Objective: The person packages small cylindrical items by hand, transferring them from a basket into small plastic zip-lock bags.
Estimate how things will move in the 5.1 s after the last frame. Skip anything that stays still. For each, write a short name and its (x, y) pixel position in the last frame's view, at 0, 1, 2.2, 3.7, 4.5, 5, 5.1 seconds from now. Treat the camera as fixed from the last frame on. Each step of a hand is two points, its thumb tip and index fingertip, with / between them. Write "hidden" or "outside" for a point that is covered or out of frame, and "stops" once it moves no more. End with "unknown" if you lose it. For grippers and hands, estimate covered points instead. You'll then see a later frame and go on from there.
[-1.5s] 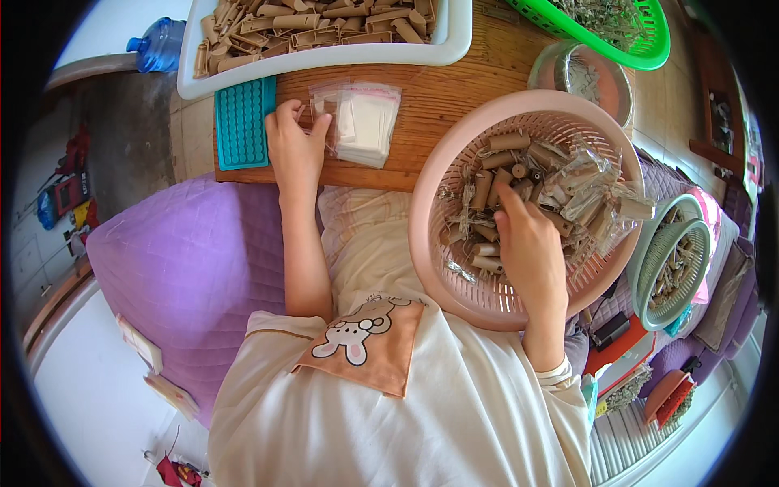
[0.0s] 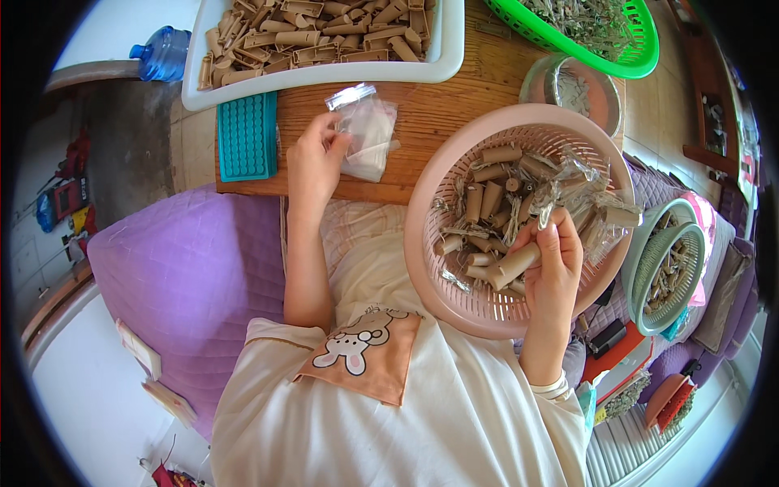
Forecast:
small clear plastic bag: (357, 119) (490, 260) (482, 213) (474, 249) (506, 217) (488, 236) (490, 245)
brown cylinder with cord: (514, 264) (504, 236) (549, 243) (494, 246) (505, 232) (488, 252) (490, 246)
left hand: (346, 134)/(340, 125) (467, 259)/(478, 226) (455, 224)/(456, 200) (488, 266)/(494, 217) (499, 240)/(501, 203) (482, 230)/(466, 172) (481, 229)/(477, 199)
right hand: (548, 220)/(536, 229) (568, 224)/(538, 213) (581, 240)/(579, 222) (509, 235)/(512, 223) (507, 256)/(514, 190) (514, 219)/(507, 202) (505, 226)/(497, 213)

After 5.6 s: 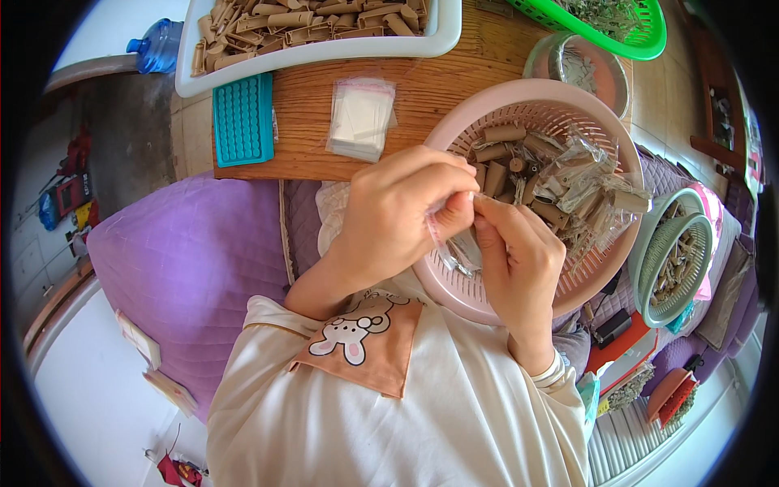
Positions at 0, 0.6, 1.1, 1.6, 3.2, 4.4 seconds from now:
small clear plastic bag: (465, 247) (495, 231) (513, 259) (494, 320) (560, 302) hidden
brown cylinder with cord: (467, 248) (495, 242) (515, 267) (496, 321) (559, 306) hidden
left hand: (459, 189)/(463, 177) (466, 206)/(471, 192) (481, 225)/(474, 219) (471, 257)/(484, 202) unknown
right hand: (485, 221)/(480, 205) (541, 224)/(516, 201) (563, 218)/(548, 244) (502, 318)/(538, 308) (596, 288)/(587, 275) (628, 242)/(663, 241)

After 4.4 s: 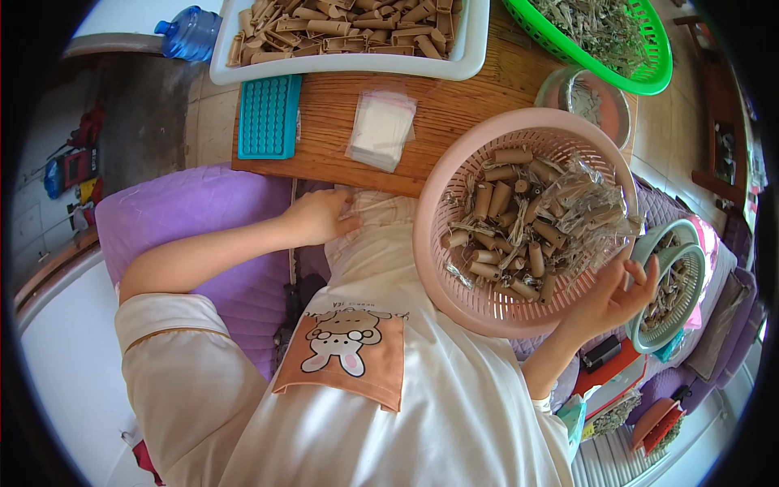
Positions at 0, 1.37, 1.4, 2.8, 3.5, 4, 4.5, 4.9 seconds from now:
small clear plastic bag: hidden hidden hidden (390, 122) (413, 144) (495, 183) (463, 158) (458, 162)
brown cylinder with cord: hidden hidden hidden (549, 210) (580, 232) (571, 209) (568, 191) (512, 195)
left hand: (357, 221)/(349, 200) (186, 75)/(188, 79) (188, 77)/(188, 84) (382, 131)/(380, 124) (421, 190)/(441, 168) (497, 265)/(532, 233) (491, 230)/(494, 212) (488, 224)/(479, 211)
right hand: (620, 262)/(653, 263) (553, 229)/(552, 219) (554, 227)/(552, 218) (562, 233)/(549, 214) (589, 242)/(563, 217) (578, 234)/(557, 191) (543, 243)/(579, 190) (572, 250)/(592, 199)

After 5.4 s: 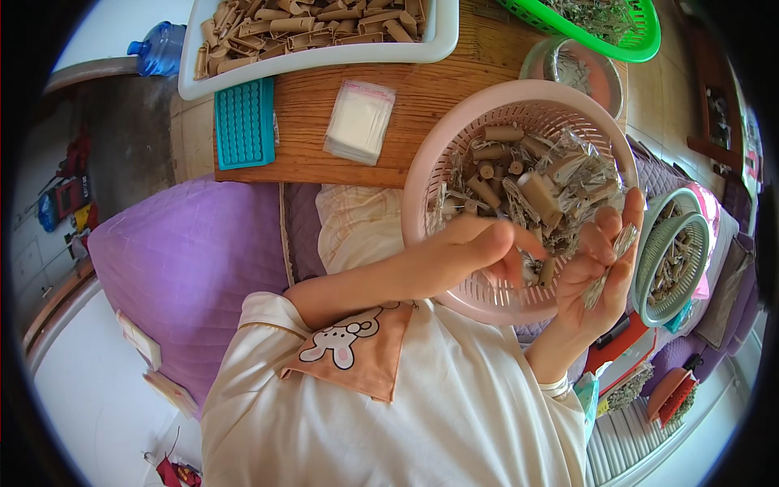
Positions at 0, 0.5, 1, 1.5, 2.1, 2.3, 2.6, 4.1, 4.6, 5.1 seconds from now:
small clear plastic bag: (517, 262) (541, 248) (524, 270) (517, 228) (506, 178) (527, 177) (539, 164) (490, 147) (364, 129) (408, 151)
brown cylinder with cord: (539, 198) (506, 214) (507, 217) (536, 234) (552, 261) (525, 286) (540, 277) (537, 222) (524, 197) (446, 214)
left hand: (512, 228)/(533, 255) (489, 206)/(528, 243) (489, 207)/(530, 229) (479, 208)/(518, 219) (520, 291)/(517, 209) (547, 344)/(548, 243) (553, 309)/(557, 241) (506, 251)/(497, 225) (380, 152)/(323, 88) (395, 186)/(368, 93)
right hand: (636, 275)/(628, 189) (619, 305)/(610, 208) (533, 250)/(533, 216) (547, 272)/(540, 215) (554, 295)/(534, 225) (513, 310)/(501, 255) (527, 304)/(505, 255) (522, 257)/(539, 203) (513, 214)/(517, 181) (452, 230)/(436, 194)

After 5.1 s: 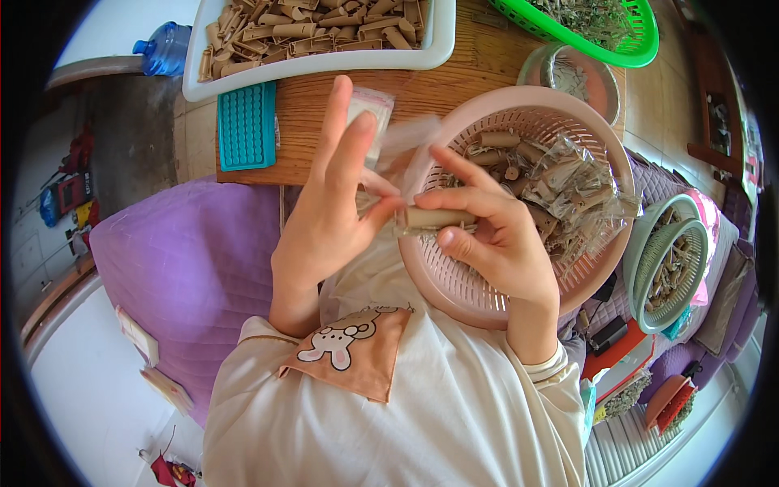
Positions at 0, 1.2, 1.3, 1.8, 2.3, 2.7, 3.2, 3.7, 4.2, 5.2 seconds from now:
small clear plastic bag: (402, 156) (469, 186) (475, 191) (473, 197) (490, 196) (502, 183) (500, 200) (497, 217) (516, 256) (561, 154)
brown cylinder with cord: (438, 218) (522, 181) (507, 187) (480, 195) (484, 196) (488, 198) (491, 206) (493, 214) (508, 260) (559, 155)
left hand: (390, 190)/(362, 100) (441, 208)/(440, 160) (447, 211)/(449, 163) (473, 213)/(474, 163) (475, 209)/(477, 150) (485, 197)/(477, 148) (479, 199)/(499, 186) (404, 134)/(410, 130) (504, 224)/(502, 211) (347, 116)/(328, 108)
right hand: (444, 233)/(429, 198) (519, 199)/(549, 165) (515, 201)/(538, 166) (488, 215)/(508, 180) (473, 230)/(486, 187) (517, 214)/(528, 143) (493, 211)/(487, 185) (525, 209)/(511, 191) (566, 242)/(547, 224) (500, 193)/(524, 169)

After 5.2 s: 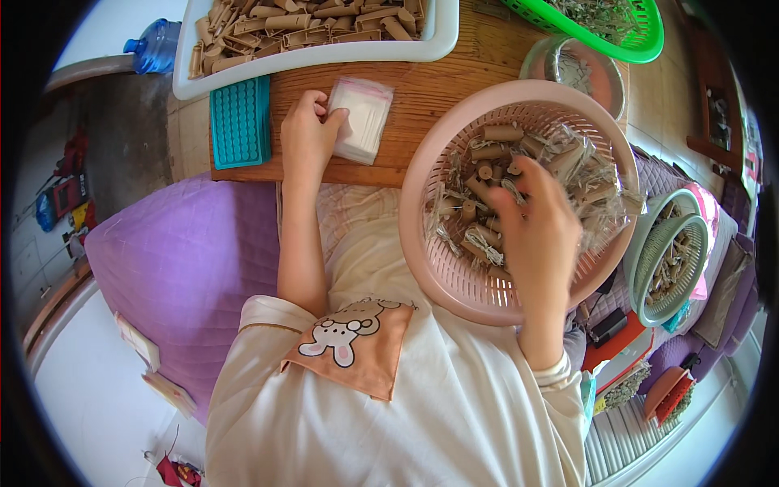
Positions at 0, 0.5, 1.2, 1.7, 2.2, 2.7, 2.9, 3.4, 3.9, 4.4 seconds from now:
small clear plastic bag: (360, 114) (339, 105) (332, 105) (517, 258) (466, 210) (488, 181) (494, 200) (475, 224) (499, 202) (491, 196)
brown cylinder with cord: hidden (557, 178) (623, 190) (564, 168) (490, 181) (565, 210) (554, 201) (509, 226) (503, 215) (487, 199)
left hand: (342, 111)/(322, 104) (324, 110)/(319, 112) (323, 117)/(326, 114) (491, 252)/(508, 223) (464, 206)/(455, 160) (461, 215)/(451, 170) (469, 229)/(464, 184) (487, 246)/(496, 193) (499, 216)/(500, 173) (499, 220)/(491, 162)
right hand: (502, 189)/(526, 165) (577, 186)/(570, 177) (621, 195)/(599, 182) (573, 184)/(540, 169) (501, 196)/(503, 174) (576, 245)/(593, 208) (553, 234)/(583, 203) (529, 232)/(540, 208) (488, 229)/(508, 199) (508, 196)/(498, 164)

